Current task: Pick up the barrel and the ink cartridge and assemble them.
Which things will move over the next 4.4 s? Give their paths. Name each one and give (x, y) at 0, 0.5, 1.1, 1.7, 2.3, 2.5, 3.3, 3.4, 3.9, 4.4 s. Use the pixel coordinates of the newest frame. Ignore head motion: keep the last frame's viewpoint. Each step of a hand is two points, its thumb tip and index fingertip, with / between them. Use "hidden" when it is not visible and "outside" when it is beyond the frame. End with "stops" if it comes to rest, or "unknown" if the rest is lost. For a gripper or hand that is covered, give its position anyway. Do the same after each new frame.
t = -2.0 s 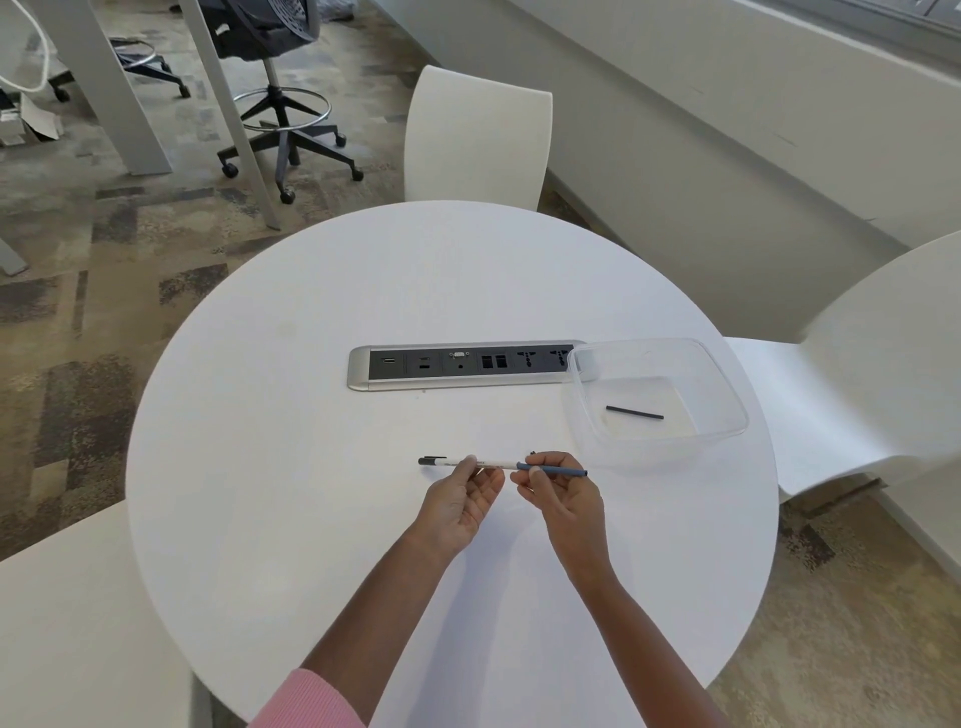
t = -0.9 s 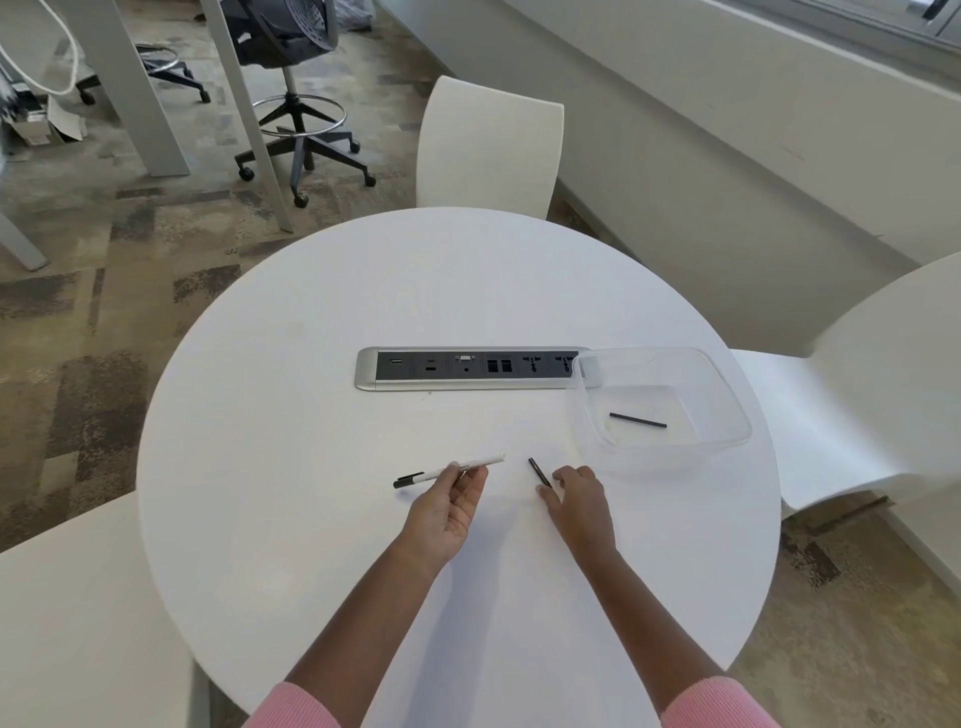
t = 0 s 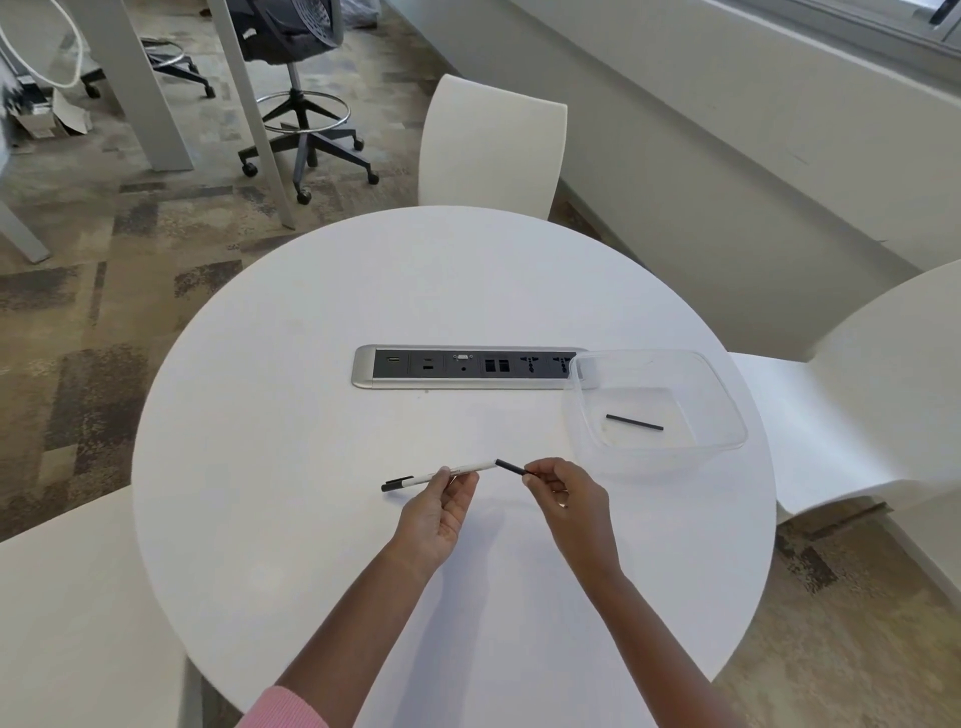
white pen barrel with black cap: (438, 474) (438, 472) (452, 467) (439, 455) (441, 460) (442, 454) (438, 453) (440, 454) (449, 453) (442, 457)
left hand: (455, 472)/(457, 473) (455, 469)/(460, 473) (472, 466)/(475, 468) (483, 460)/(492, 459) (486, 464)/(493, 464) (490, 464)/(495, 463) (481, 462)/(488, 460) (483, 462)/(490, 460) (492, 465)/(500, 466) (485, 465)/(494, 466)
right hand: (529, 477)/(524, 471) (537, 481)/(529, 475) (523, 491)/(517, 480) (523, 476)/(511, 492) (527, 482)/(521, 482) (529, 481)/(518, 488) (518, 482)/(513, 482) (520, 477)/(517, 479) (520, 484)/(517, 505) (517, 482)/(509, 500)

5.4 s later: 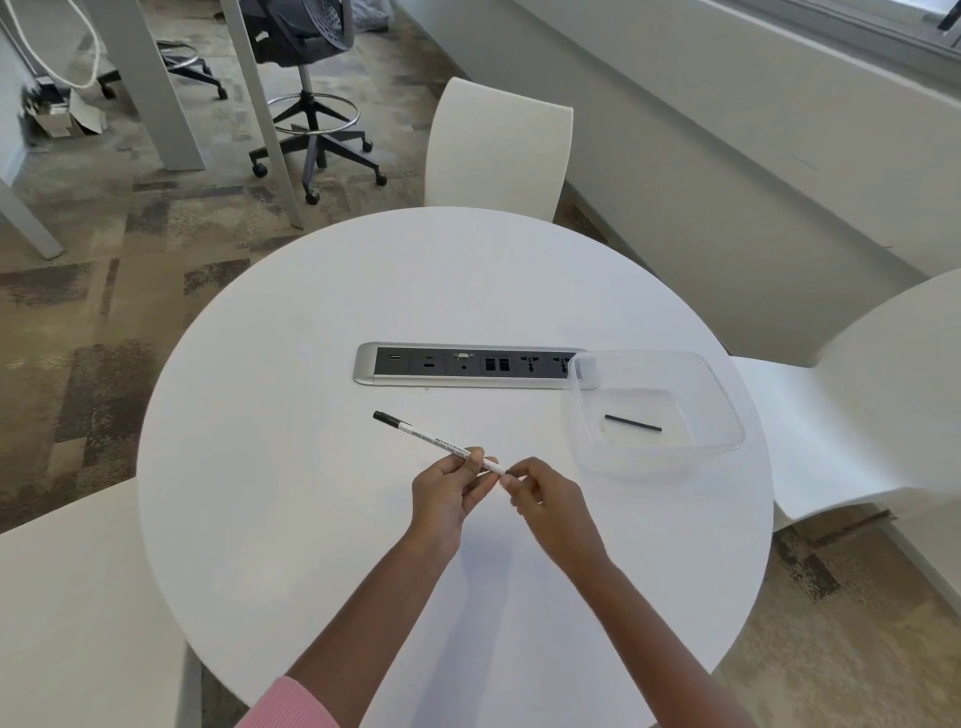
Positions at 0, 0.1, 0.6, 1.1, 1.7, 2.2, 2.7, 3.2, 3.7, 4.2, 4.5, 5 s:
black ink cartridge: hidden (511, 473) hidden hidden (509, 461) (509, 459) (510, 456) (511, 453) hidden hidden hidden (512, 450)
left hand: (483, 454)/(490, 454) (483, 452)/(489, 452) (487, 453)/(496, 453) (484, 444)/(490, 442) (479, 442)/(486, 441) (481, 448)/(488, 447) (484, 449)/(492, 450) (480, 437)/(489, 438) (481, 432)/(487, 432) (479, 436)/(486, 440) stops
right hand: (505, 475)/(503, 486) (504, 477)/(508, 475) (513, 474)/(514, 498) (507, 475)/(512, 481) (535, 443)/(508, 477) (499, 457)/(508, 459) (514, 471)/(510, 500) (523, 449)/(514, 447) (522, 440)/(509, 432) (517, 441)/(520, 458) (511, 455)/(514, 481) (517, 455)/(509, 447)

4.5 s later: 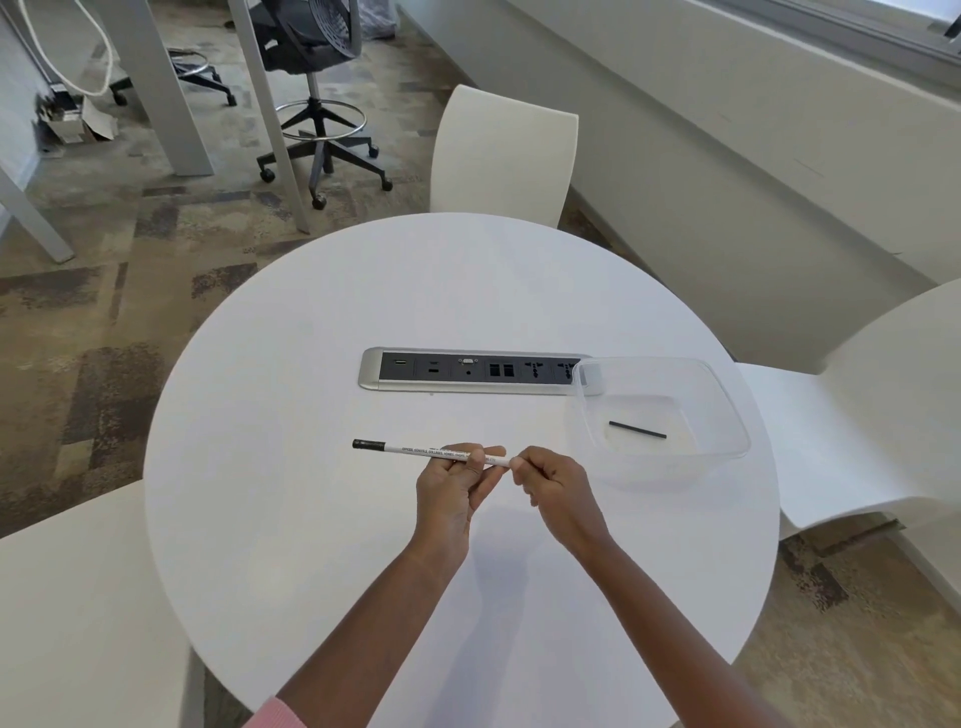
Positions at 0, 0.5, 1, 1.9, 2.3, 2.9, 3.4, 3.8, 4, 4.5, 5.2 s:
white pen barrel with black cap: (431, 452) (431, 455) (425, 459) (425, 461) (431, 468) (428, 471) (434, 471) (433, 474) (437, 477) (436, 476) (449, 454)
black ink cartridge: hidden (516, 457) (511, 462) (510, 464) hidden hidden hidden hidden (520, 483) hidden hidden
left hand: (482, 447)/(486, 450) (480, 447)/(485, 447) (475, 452)/(480, 452) (475, 455)/(480, 455) (482, 458)/(488, 458) (481, 470)/(484, 470) (487, 472)/(490, 473) (485, 476)/(488, 476) (483, 472)/(491, 471) (485, 474)/(490, 477) (492, 489)/(494, 495)
right hand: (515, 461)/(518, 488) (521, 462)/(513, 453) (516, 470)/(505, 456) (514, 472)/(507, 455) (528, 469)/(510, 462) (515, 480)/(508, 474) (518, 490)/(506, 493) (517, 494)/(506, 489) (516, 489)/(511, 479) (520, 492)/(525, 505) (502, 500)/(487, 483)

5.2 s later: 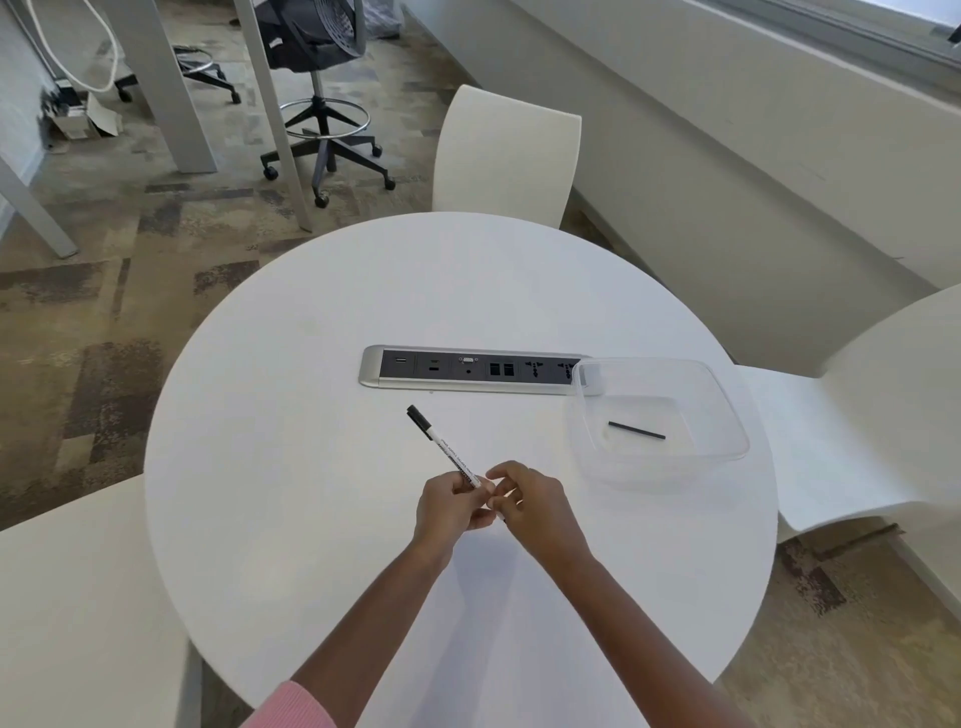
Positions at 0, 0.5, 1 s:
white pen barrel with black cap: (449, 452) (485, 459) (480, 459)
left hand: (490, 487)/(492, 493) (453, 483)/(437, 445) (435, 499)/(422, 456)

